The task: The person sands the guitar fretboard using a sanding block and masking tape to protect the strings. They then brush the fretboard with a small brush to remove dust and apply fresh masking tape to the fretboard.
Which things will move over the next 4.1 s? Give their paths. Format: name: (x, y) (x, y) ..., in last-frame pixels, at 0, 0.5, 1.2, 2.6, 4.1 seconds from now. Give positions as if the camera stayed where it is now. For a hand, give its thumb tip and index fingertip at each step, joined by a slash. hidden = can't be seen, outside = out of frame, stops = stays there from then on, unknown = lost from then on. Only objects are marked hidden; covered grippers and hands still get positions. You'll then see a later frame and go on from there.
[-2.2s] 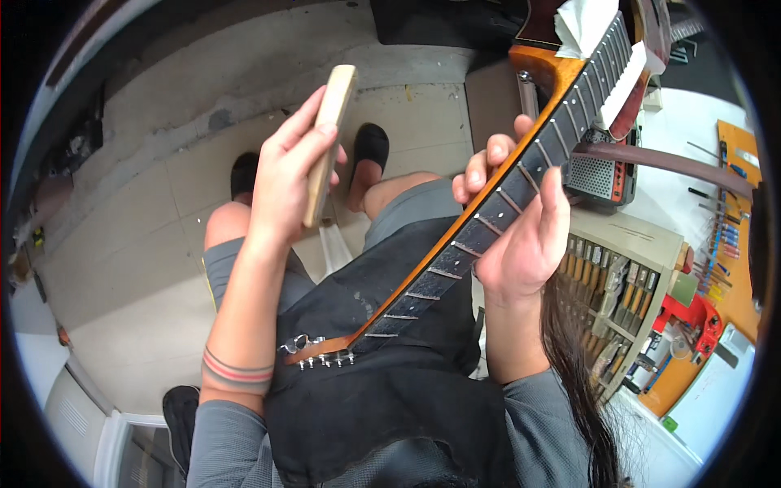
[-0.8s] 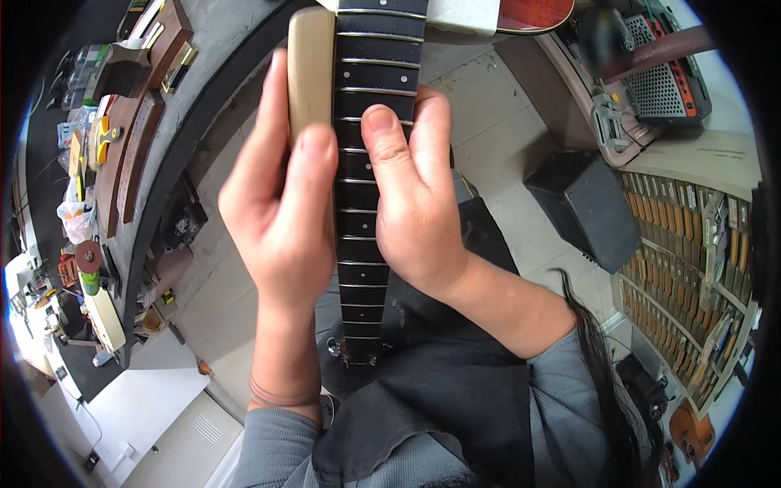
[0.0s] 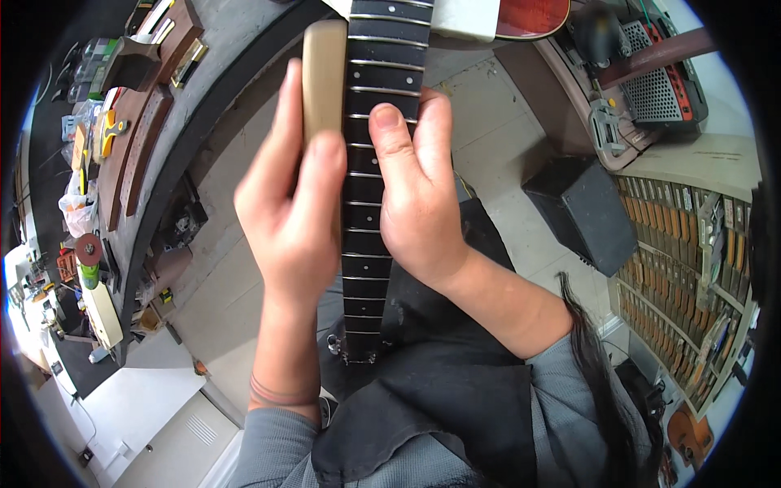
wooden sanding block: (323, 112) (327, 193) (325, 93) (346, 208) (319, 271)
red acoustic guitar: (390, 24) (393, 29) (392, 20) (424, 30) (456, 27)
left hand: (327, 150)/(295, 86) (330, 217)/(295, 151) (330, 145)/(297, 79) (354, 242)/(318, 174) (312, 275)/(305, 234)
right hand: (388, 104)/(377, 87) (388, 105)/(375, 88) (387, 103)/(376, 89) (409, 106)/(392, 96) (450, 97)/(389, 92)

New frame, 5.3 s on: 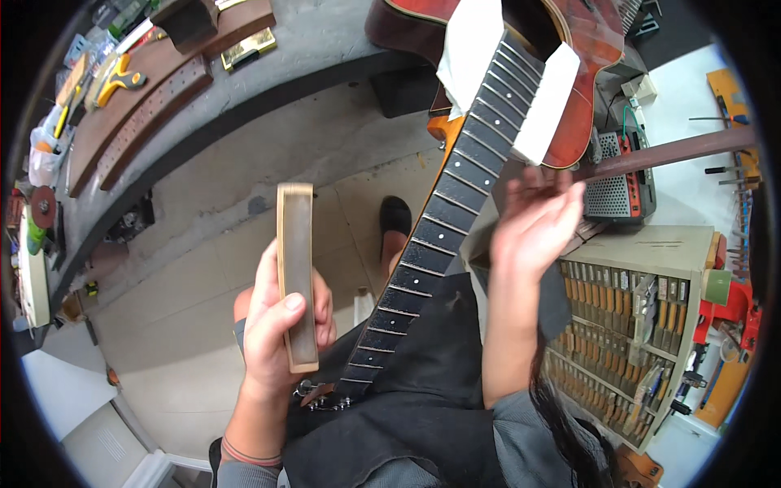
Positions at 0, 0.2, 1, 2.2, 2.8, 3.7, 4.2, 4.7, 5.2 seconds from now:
wooden sanding block: (298, 278) (357, 182) (434, 127) (458, 80) (452, 84) (474, 33) (464, 81) (455, 97) (478, 30)
red acoustic guitar: (486, 137) (464, 134) (424, 136) (418, 137) (405, 140) (415, 136) (412, 139) (406, 141) (420, 138)
left hand: (297, 288)/(302, 231) (375, 250)/(333, 146) (427, 178)/(427, 79) (449, 130)/(451, 36) (444, 122)/(453, 33) (462, 85)/(457, 8) (455, 116)/(471, 29) (451, 129)/(465, 40) (457, 86)/(459, 8)
right hand: (579, 183)/(557, 156) (604, 123)/(586, 103) (590, 95)/(569, 72) stops

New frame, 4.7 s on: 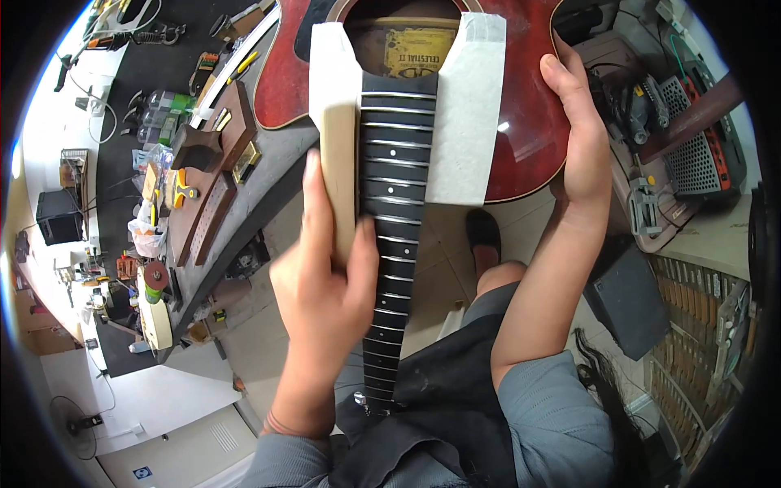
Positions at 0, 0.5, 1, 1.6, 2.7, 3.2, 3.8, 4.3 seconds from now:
wooden sanding block: (340, 183) (354, 82) (351, 149) (358, 75) (349, 99) (341, 145) (351, 138) (342, 177)
red acoustic guitar: (393, 192) (407, 184) (405, 187) (409, 184) (403, 186) (395, 192) (403, 187) (393, 190)
left hand: (363, 204)/(316, 129) (366, 152)/(320, 78) (372, 182)/(325, 108) (377, 138)/(329, 69) (375, 135)/(320, 73) (365, 170)/(320, 102) (368, 166)/(325, 96) (367, 197)/(324, 127)

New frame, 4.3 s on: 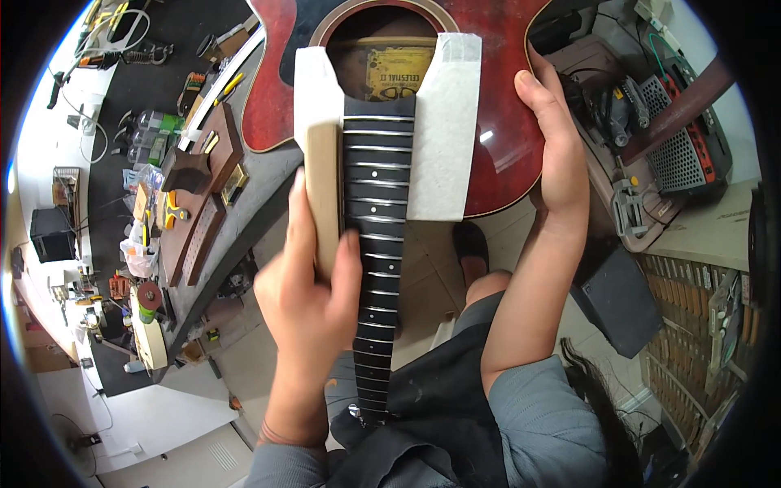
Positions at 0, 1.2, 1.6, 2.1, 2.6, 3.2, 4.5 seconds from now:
wooden sanding block: (325, 201) (331, 136) (332, 115) (343, 134) (331, 228) (350, 97) (339, 203)
red acoustic guitar: (375, 210) (388, 206) (390, 204) (397, 205) (384, 211) (404, 200) (393, 205)
left hand: (349, 219)/(306, 154) (353, 190)/(305, 127) (355, 177)/(308, 114) (360, 179)/(311, 111) (354, 226)/(308, 163) (363, 160)/(314, 91) (355, 220)/(310, 153)

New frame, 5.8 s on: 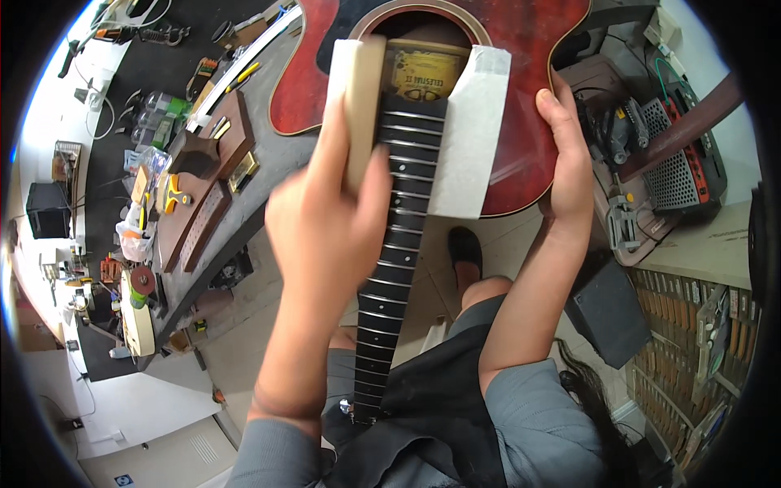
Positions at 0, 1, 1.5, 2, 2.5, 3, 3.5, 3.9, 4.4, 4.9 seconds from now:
wooden sanding block: (364, 117) (359, 206) (360, 184) (375, 82) (368, 156) (356, 213) (375, 91) (376, 86) (380, 135) (362, 218)
red acoustic guitar: (404, 203) (405, 202) (404, 201) (413, 198) (409, 201) (404, 206) (418, 201) (416, 203) (422, 201) (412, 204)
left hand: (375, 175)/(336, 109) (374, 220)/(337, 151) (372, 201)/(336, 128) (385, 153)/(343, 80) (381, 186)/(341, 117) (378, 217)/(337, 143) (385, 159)/(348, 88) (386, 152)/(349, 86) (387, 181)/(355, 109) (377, 235)/(340, 159)

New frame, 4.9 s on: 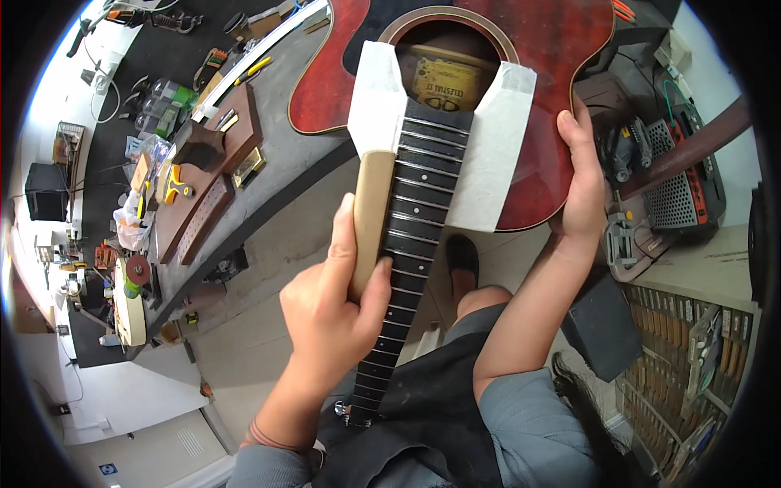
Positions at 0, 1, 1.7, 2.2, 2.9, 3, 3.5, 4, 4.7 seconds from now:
wooden sanding block: (371, 224) (379, 188) (304, 326) (310, 313) (316, 308) (315, 307) (295, 288) (242, 111) (233, 118)
red acoustic guitar: (419, 211) (431, 202) (460, 193) (426, 210) (422, 223) (422, 223) (428, 196) stops
left hand: (384, 241)/(353, 162) (386, 245)/(353, 166) (336, 364)/(313, 320) (314, 328)/(331, 302) (317, 321)/(340, 299) (316, 320)/(339, 299) (294, 298)/(322, 275) (263, 113)/(246, 105) (334, 143)/(347, 139)
right hand: (574, 108)/(557, 79) (576, 108)/(553, 79) (589, 106)/(580, 79) (480, 173)/(441, 157) (458, 181)/(413, 177) (457, 186)/(408, 179) (464, 141)/(429, 118) (451, 148)/(427, 127) (442, 143)/(417, 124)

